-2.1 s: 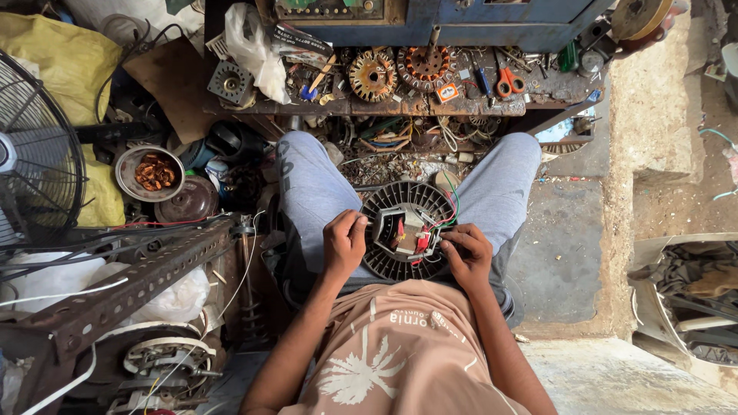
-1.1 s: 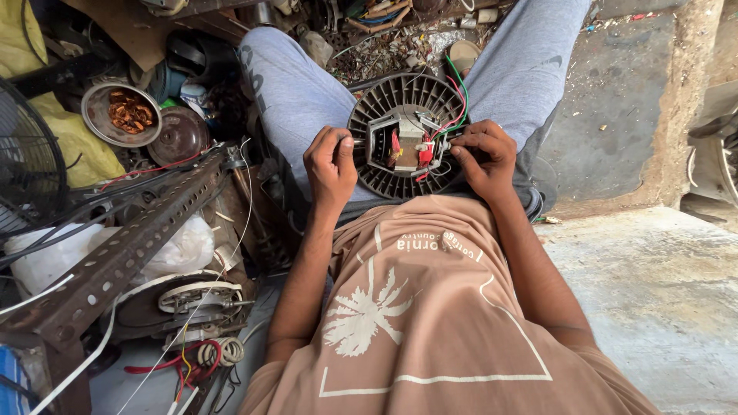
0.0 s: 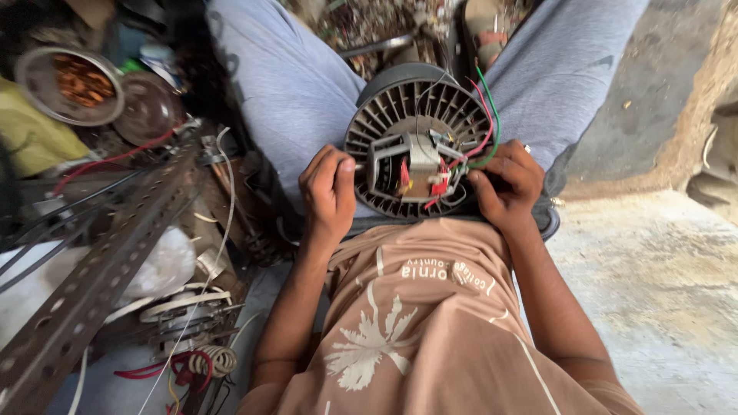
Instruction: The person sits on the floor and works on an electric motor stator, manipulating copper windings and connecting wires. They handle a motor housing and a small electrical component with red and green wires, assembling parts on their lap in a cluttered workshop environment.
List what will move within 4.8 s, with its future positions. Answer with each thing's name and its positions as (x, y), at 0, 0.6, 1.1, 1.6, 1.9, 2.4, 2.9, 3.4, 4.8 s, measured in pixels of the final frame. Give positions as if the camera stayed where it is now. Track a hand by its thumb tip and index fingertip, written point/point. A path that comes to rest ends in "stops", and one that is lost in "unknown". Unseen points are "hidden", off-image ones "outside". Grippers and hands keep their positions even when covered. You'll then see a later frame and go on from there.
small metal motor with red and green wires: (420, 173) (417, 174) (413, 171) (423, 173) (433, 165) (431, 155) stops
left hand: (348, 157)/(348, 168) (357, 177)/(348, 176) (353, 178)/(345, 175) (353, 170)/(350, 171) (365, 160)/(363, 163) (365, 142)/(356, 159) (366, 161)/(364, 157) (369, 155)/(363, 148) (402, 160)/(365, 136)
right hand: (472, 172)/(478, 165) (470, 169)/(474, 169) (469, 160)/(471, 160) (479, 164)/(485, 159) (484, 156)/(486, 151) (484, 151)/(488, 148) stops

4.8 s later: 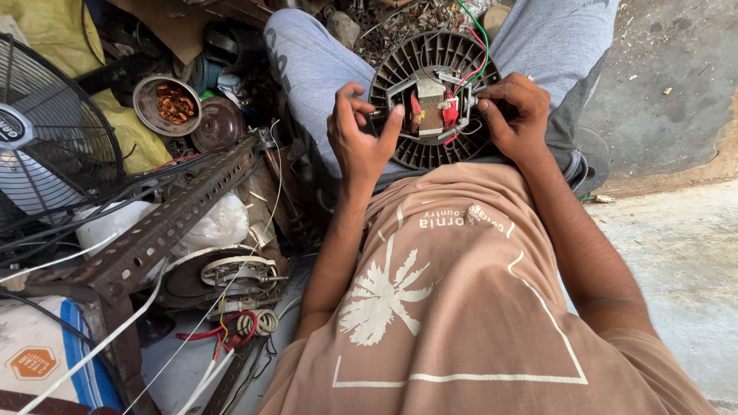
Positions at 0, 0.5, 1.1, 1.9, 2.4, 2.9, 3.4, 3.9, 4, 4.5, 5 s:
small metal motor with red and green wires: (430, 108) (431, 107) (428, 108) (431, 106) (433, 105) (429, 120) (427, 123) (428, 123) (426, 122) (426, 123) (432, 128)
left hand: (400, 108)/(366, 88) (402, 119)/(370, 99) (403, 114)/(362, 81) (403, 129)/(365, 89) (407, 126)/(363, 86) (400, 134)/(358, 97) (402, 127)/(363, 97) (398, 133)/(358, 99) (399, 130)/(360, 96) (398, 141)/(362, 95) (369, 134)/(356, 92)
right hand: (482, 102)/(484, 97) (482, 101)/(484, 96) (480, 101)/(482, 95) (483, 98)/(485, 94) (485, 97)/(487, 92) (484, 111)/(484, 107) (482, 114)/(481, 109) (482, 110)/(480, 105) (480, 113)/(479, 106) outside outside

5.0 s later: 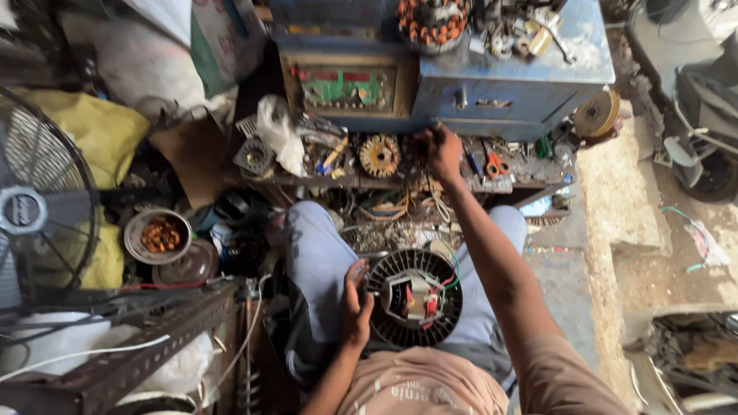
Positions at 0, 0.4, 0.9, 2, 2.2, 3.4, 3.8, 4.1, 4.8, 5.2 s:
small metal motor with red and green wires: (416, 301) (411, 302) (423, 291) (417, 291) (416, 291) (425, 300) (413, 296) (402, 299) (412, 320) (409, 326)
copper-wound fan stator with shaft: (427, 152) (523, 162) outside (732, 197) (682, 194) (460, 156) (426, 151) (419, 166) stops
left hand: (370, 294)/(359, 262) (368, 291)/(359, 262) (372, 277)/(366, 252) (363, 276)/(360, 251) (363, 275)/(360, 250) (369, 288)/(366, 262) (369, 296)/(361, 268) (399, 339)/(367, 276) (400, 342)/(430, 292) (414, 345)/(415, 292)
right hand: (428, 130)/(430, 130) (544, 166)/(548, 161) outside outside (711, 194)/(697, 160) (461, 146)/(469, 154) (437, 148)/(446, 137) (479, 221)/(491, 206) (498, 239)/(496, 232) (503, 241)/(498, 237)

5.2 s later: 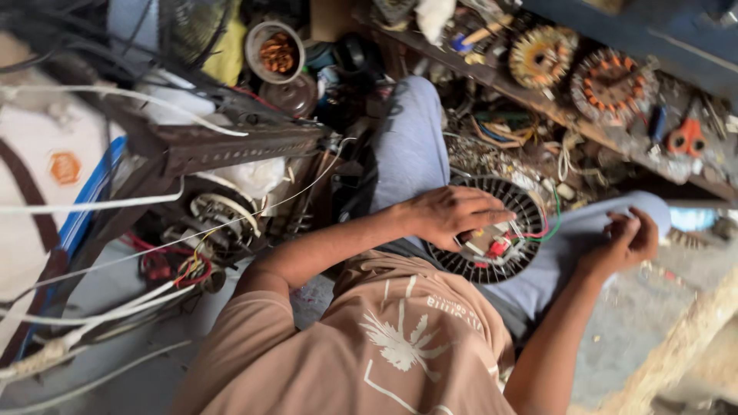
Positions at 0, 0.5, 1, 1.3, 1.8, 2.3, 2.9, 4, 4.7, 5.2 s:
small metal motor with red and green wires: (484, 235) (331, 58) (465, 99) (462, 105) hidden hidden hidden hidden hidden hidden
black ribbed plastic spool: (487, 229) (487, 229) (487, 229) (487, 229) (487, 229) (487, 229) (487, 229) (501, 147) (281, 16) (283, 25)
left hand: (475, 253)/(516, 210) (356, 88)/(296, 43) (457, 125)/(463, 71) (452, 124)/(462, 101) (450, 125)/(453, 114) (455, 125)/(456, 118) (497, 133)/(511, 156) (451, 88)/(448, 81) (221, 33)/(210, 33) (247, 38)/(246, 42)
right hand: (638, 218)/(633, 211) (649, 220)/(644, 211) (643, 214)/(639, 207) (634, 216)/(630, 212) (618, 208)/(614, 215) (612, 198)/(610, 205) (573, 186)/(578, 170) (580, 214)/(561, 201) (553, 189)/(554, 180) (514, 175)/(503, 177)

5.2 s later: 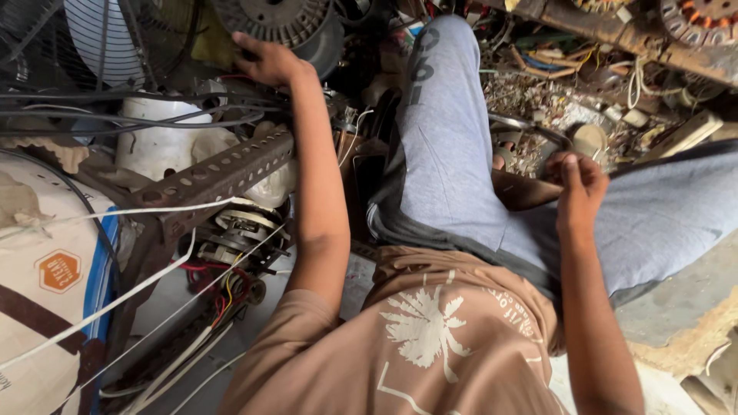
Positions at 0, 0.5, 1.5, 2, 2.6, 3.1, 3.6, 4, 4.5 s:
black ribbed plastic spool: (274, 9) (307, 1) (319, 9) stops
copper-wound fan stator with shaft: (703, 14) (703, 14) (684, 20) (628, 154) (581, 156) (575, 154) (572, 141) (571, 147) (614, 142)
left hand: (239, 37)/(239, 38) (266, 27)/(271, 29) (348, 138)/(374, 123) (517, 137)/(571, 137) (522, 134)/(577, 120) (517, 132)/(575, 126) (526, 148)/(549, 115) (516, 126)/(565, 121) (547, 124)/(592, 124)
right hand: (572, 153)/(558, 156) (552, 151)/(539, 152) (707, 2)/outside (626, 168)/(631, 160) (548, 204)/(563, 197) (586, 198)/(599, 191) (550, 182)/(557, 174) (642, 191)/(648, 173) (600, 189)/(618, 167)

